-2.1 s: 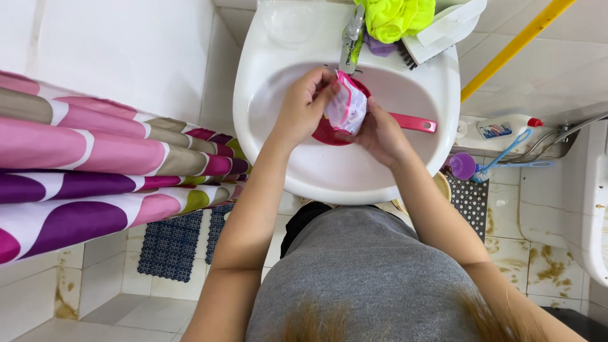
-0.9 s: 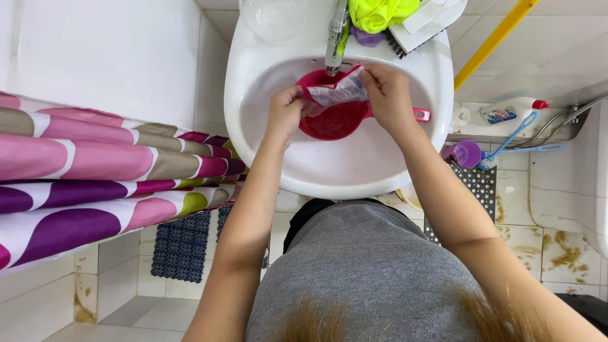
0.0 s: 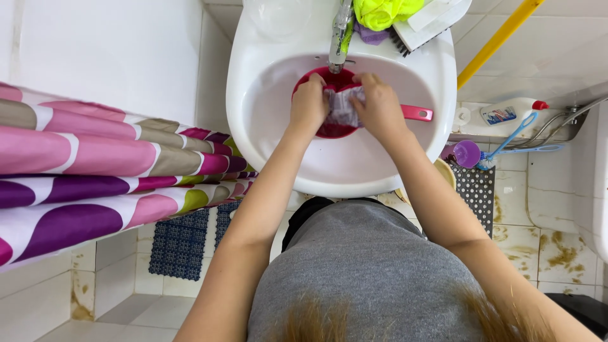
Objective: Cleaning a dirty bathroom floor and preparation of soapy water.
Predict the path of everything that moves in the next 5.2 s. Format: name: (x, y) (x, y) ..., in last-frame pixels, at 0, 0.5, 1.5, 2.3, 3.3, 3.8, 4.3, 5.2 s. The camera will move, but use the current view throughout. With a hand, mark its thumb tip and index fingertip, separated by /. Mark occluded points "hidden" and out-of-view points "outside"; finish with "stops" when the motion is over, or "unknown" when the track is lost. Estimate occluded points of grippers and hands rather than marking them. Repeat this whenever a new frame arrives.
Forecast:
pink and white detergent sachet: (342, 105) (331, 119) (337, 104) (326, 89) (337, 90) stops
left hand: (323, 90)/(322, 83) (324, 97)/(325, 99) (330, 96)/(332, 90) (321, 106)/(322, 106) (330, 93)/(330, 87) (327, 92)/(329, 84) (327, 93)/(324, 70) (329, 95)/(331, 75)
right hand: (353, 99)/(355, 81) (343, 101)/(342, 97) (346, 96)/(348, 96) (336, 105)/(335, 105) (340, 102)/(344, 78) (340, 95)/(348, 98) (347, 89)/(342, 80) (350, 87)/(342, 82)

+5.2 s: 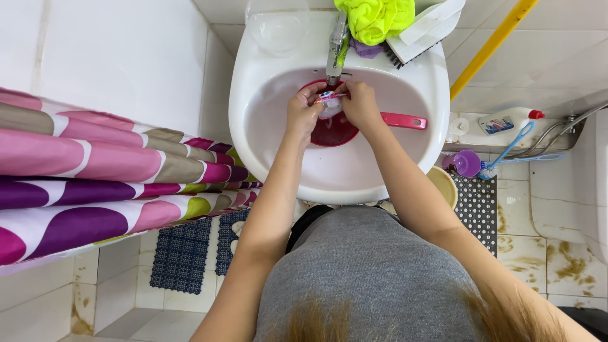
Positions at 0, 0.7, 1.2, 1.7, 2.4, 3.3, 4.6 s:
pink and white detergent sachet: (330, 101) (321, 104) (316, 102) (339, 99) hidden (339, 100) (333, 108)
chrome faucet lever: (340, 27) (340, 27) (340, 27) (340, 27) (353, 29) (358, 23) (355, 29)
left hand: (325, 106)/(326, 87) (318, 94)/(326, 84) (332, 114)/(336, 110) (341, 102)/(341, 95) (337, 112)/(337, 112) (333, 102)/(330, 91) (337, 85)/(339, 93)
right hand: (345, 98)/(337, 94) (332, 100)/(329, 103) (363, 90)/(355, 84) (354, 106)/(349, 99) (354, 57)/(357, 26) (362, 46)/(369, 36) (341, 90)/(331, 92)

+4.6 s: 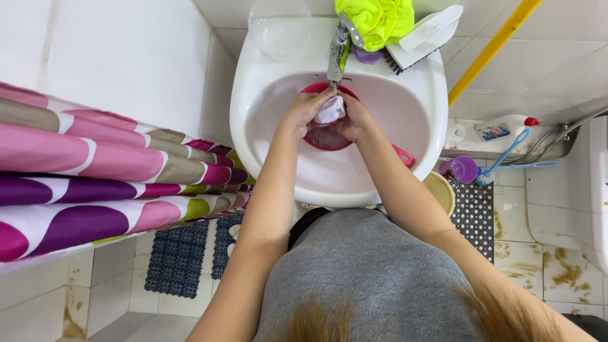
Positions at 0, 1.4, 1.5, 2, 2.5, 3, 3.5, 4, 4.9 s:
pink and white detergent sachet: (330, 109) (328, 104) (330, 110) (333, 105) (337, 99) stops
chrome faucet lever: (351, 29) (342, 31) (337, 30) (349, 32) stops
left hand: (333, 86)/(335, 94) (332, 93)/(332, 97) (326, 93)/(327, 96) (344, 117)/(343, 114) (337, 97)/(340, 93) (337, 97)/(332, 94) (316, 99)/(315, 92) (320, 92)/(320, 79) (317, 92)/(315, 85)
right hand: (338, 90)/(328, 92) (354, 52)/(358, 32) (343, 54)/(344, 39) (357, 109)/(358, 101) (348, 96)/(338, 96) (341, 95)/(342, 93) (343, 96)/(343, 90) (347, 102)/(349, 95) (340, 103)/(335, 99)

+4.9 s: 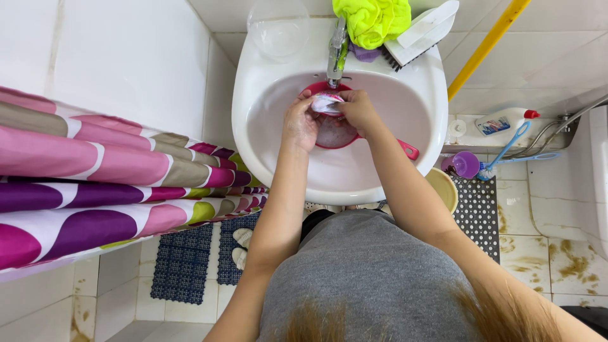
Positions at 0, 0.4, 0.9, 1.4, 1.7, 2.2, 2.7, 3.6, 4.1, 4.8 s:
pink and white detergent sachet: (327, 104) (327, 103) (341, 105) hidden hidden hidden (325, 114) (328, 111) hidden hidden
left hand: (311, 98)/(309, 91) (312, 98)/(308, 94) (318, 96)/(312, 97) (338, 110)/(341, 107) (337, 108)/(335, 111) (306, 98)/(318, 108) (321, 104)/(326, 102) (318, 96)/(324, 107) (313, 92)/(320, 112) (345, 105)/(340, 119)
right hand: (334, 108)/(329, 104) (342, 103)/(333, 98) (357, 89)/(341, 89) (362, 89)/(359, 88) (359, 97)/(355, 101) (313, 112)/(316, 110) (331, 97)/(331, 94) (328, 130)/(329, 126) (349, 105)/(356, 106) (358, 99)/(357, 105)

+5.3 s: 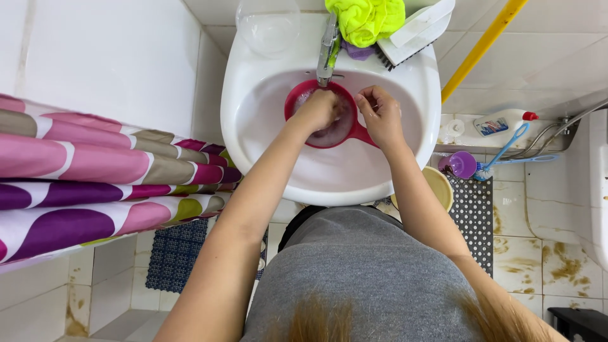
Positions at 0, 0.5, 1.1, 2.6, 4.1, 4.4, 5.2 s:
pink and white detergent sachet: hidden (337, 102) (305, 92) (302, 96) (337, 104) (333, 106) (327, 109)
left hand: (332, 113)/(334, 111) (341, 108)/(343, 106) (307, 93)/(300, 92) (305, 92)/(303, 92) (318, 86)/(331, 89) (326, 101)/(332, 96) (319, 102)/(333, 98)
right hand: (358, 98)/(360, 101) (360, 96)/(361, 98) (328, 139)/(331, 140) (331, 123)/(326, 122) (352, 89)/(341, 90) (334, 99)/(343, 96) (324, 104)/(328, 86)

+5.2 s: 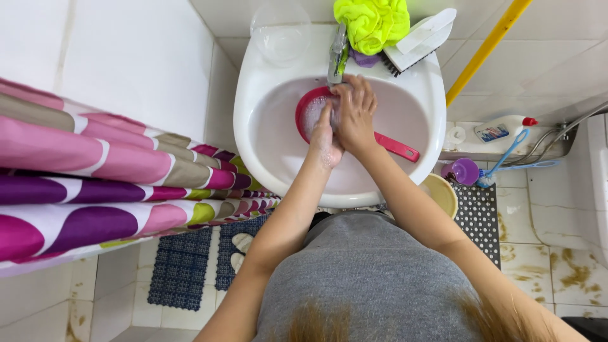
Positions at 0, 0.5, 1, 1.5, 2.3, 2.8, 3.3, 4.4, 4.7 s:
pink and white detergent sachet: (335, 112) (327, 110) (317, 108) (552, 172) (559, 166) (543, 176) (549, 175) hidden hidden
pink plastic water dipper: (329, 119) (328, 118) (334, 133) (496, 192) outside outside outside (558, 202) (561, 203)
left hand: (327, 105)/(340, 102) (308, 86)/(323, 104) (324, 106)/(322, 126) (565, 203)/(539, 187) (558, 171)/(563, 172) (536, 179)/(544, 175) (546, 176)/(553, 174) (462, 208)/(462, 206) (453, 210)/(459, 202)
right hand: (333, 107)/(336, 89) (356, 134)/(363, 144) (359, 166)/(365, 171) (506, 274)/(494, 267) outside outside outside (554, 239)/(561, 236) (551, 241)/(558, 238)

